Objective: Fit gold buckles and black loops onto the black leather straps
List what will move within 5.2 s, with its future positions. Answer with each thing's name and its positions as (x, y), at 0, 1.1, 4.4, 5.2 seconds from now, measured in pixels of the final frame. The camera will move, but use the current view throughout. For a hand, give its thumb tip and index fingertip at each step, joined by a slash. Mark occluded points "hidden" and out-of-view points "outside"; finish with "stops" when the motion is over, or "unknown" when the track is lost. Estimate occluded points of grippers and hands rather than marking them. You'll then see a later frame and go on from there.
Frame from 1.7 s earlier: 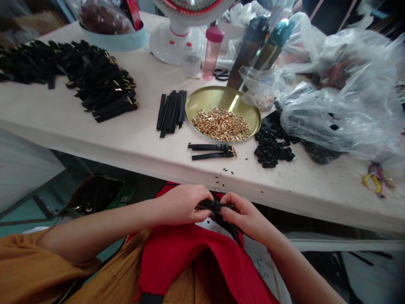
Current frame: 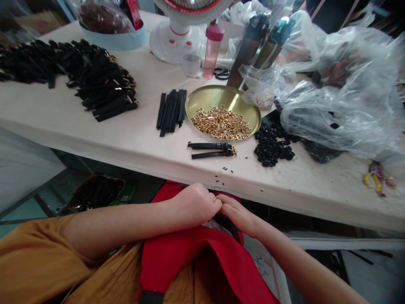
left hand: (214, 205)/(211, 209) (213, 203)/(215, 195) (170, 134)/(170, 128) (168, 116)/(165, 113)
right hand: (220, 206)/(218, 211) (221, 201)/(222, 205) (236, 161)/(234, 160) (236, 160)/(234, 160)

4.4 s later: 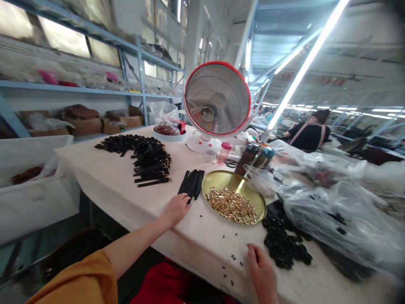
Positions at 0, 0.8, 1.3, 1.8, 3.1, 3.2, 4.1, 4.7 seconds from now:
black leather strap: hidden (183, 197) (223, 226) (227, 246) (240, 239) (243, 233) (222, 263) (245, 254)
left hand: (191, 204)/(192, 199) (192, 188)/(191, 185) (210, 233)/(215, 234) (228, 249)/(238, 251) (227, 242)/(227, 245) (220, 229)/(217, 231) (230, 236)/(235, 236) (243, 255)/(252, 253)

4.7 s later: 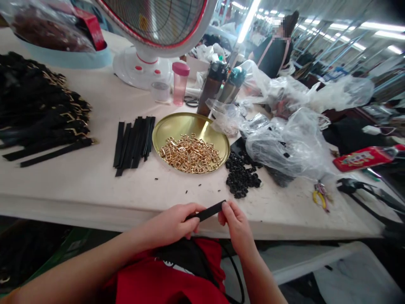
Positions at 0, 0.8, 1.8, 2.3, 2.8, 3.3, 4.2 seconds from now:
black leather strap: (204, 215) (173, 240) (196, 208) (192, 219) (197, 215) (198, 217) (207, 231)
small black loop: hidden (241, 189) (209, 202) (206, 215) (205, 214) (201, 217) hidden
left hand: (201, 221)/(211, 212) (181, 234)/(197, 210) (192, 213)/(190, 223) (186, 221)/(182, 230) (191, 218)/(185, 227) (196, 219)/(192, 228) (201, 236)/(213, 212)
right hand: (225, 204)/(221, 214) (241, 188)/(243, 186) (209, 207)/(208, 204) (203, 220)/(207, 221) (204, 214)/(207, 217) (201, 218)/(201, 219) (203, 226)/(200, 231)

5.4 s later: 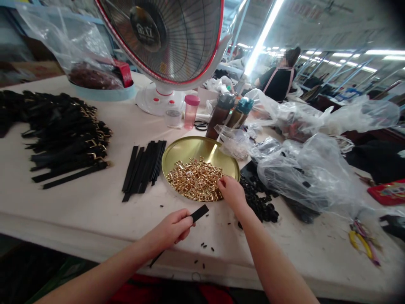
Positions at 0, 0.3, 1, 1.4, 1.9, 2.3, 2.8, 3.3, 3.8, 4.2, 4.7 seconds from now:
black leather strap: (190, 220) (184, 220) (173, 254) (191, 255) (202, 258) (203, 268) (206, 269) (205, 269) (207, 273) (210, 269) (214, 248)
gold buckle: (220, 182) (221, 195) (213, 221) (206, 241) (196, 260) (197, 267) (200, 266) (200, 267) (201, 273) (201, 266) hidden
left hand: (195, 221)/(193, 228) (193, 221)/(190, 227) (199, 262)/(199, 256) (191, 260)/(188, 273) (200, 269)/(197, 273) (202, 277)/(199, 280) (203, 284)/(202, 285) (205, 285)/(199, 288) (202, 289)/(200, 290) (209, 283)/(196, 285) (216, 256)/(218, 251)
right hand: (220, 181)/(220, 184) (223, 194)/(219, 201) (203, 253)/(198, 245) (209, 249)/(210, 235) (205, 261)/(204, 269) (211, 270)/(211, 282) (212, 266)/(209, 271) (211, 264)/(210, 270) (207, 275)/(205, 271) (207, 271)/(209, 274) (234, 254)/(228, 253)

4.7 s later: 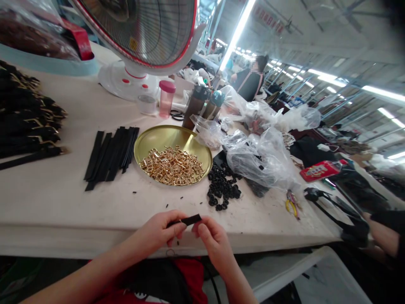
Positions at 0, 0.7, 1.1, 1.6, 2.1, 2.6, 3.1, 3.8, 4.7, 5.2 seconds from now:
black leather strap: (186, 221) (180, 227) (181, 226) (178, 228) (170, 234) (150, 217) (148, 218) (165, 218) (169, 232) (165, 241)
small black loop: hidden (218, 209) (209, 218) (191, 222) (182, 209) (174, 199) (175, 200) (174, 213) (172, 233) hidden
left hand: (187, 227)/(190, 224) (183, 231)/(181, 231) (183, 232)/(182, 235) (178, 233)/(179, 239) (177, 235)/(177, 241) (163, 205)/(161, 211) (157, 212)/(155, 217) (166, 221)/(167, 228) (166, 237)/(174, 224) (170, 243)/(169, 235)
right hand: (203, 223)/(198, 224) (222, 211)/(219, 210) (209, 217)/(209, 219) (196, 221)/(195, 221) (182, 226)/(183, 227) (191, 217)/(191, 214) (177, 200)/(176, 199) (180, 211)/(182, 211) (177, 230)/(176, 225) (175, 241)/(170, 239)

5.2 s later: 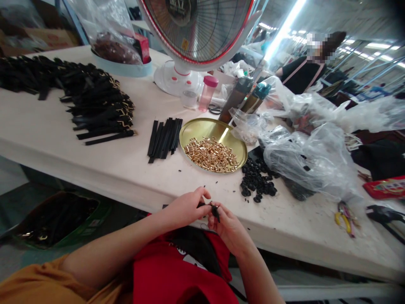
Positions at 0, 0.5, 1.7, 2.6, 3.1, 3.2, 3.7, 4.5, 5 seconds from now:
black leather strap: (208, 206) (208, 216) (215, 222) (210, 224) (211, 230) (211, 231) (211, 232) (215, 203) (205, 187)
gold buckle: (212, 204) (222, 215) hidden (227, 226) (226, 231) (226, 233) (226, 236) (225, 205) (225, 191)
left hand: (212, 208)/(210, 203) (209, 222)/(208, 220) (208, 225)/(219, 218) (210, 236)/(216, 218) (210, 226)/(201, 236) (212, 228)/(203, 238) (210, 237)/(206, 244) (212, 200)/(206, 198) (148, 143)/(145, 144)
right hand: (217, 207)/(211, 206) (221, 211)/(217, 215) (217, 222)/(214, 222) (216, 221)/(217, 224) (215, 227)/(214, 231) (216, 229)/(215, 233) (216, 232)/(213, 231) (225, 198)/(221, 194) (222, 194)/(223, 188)

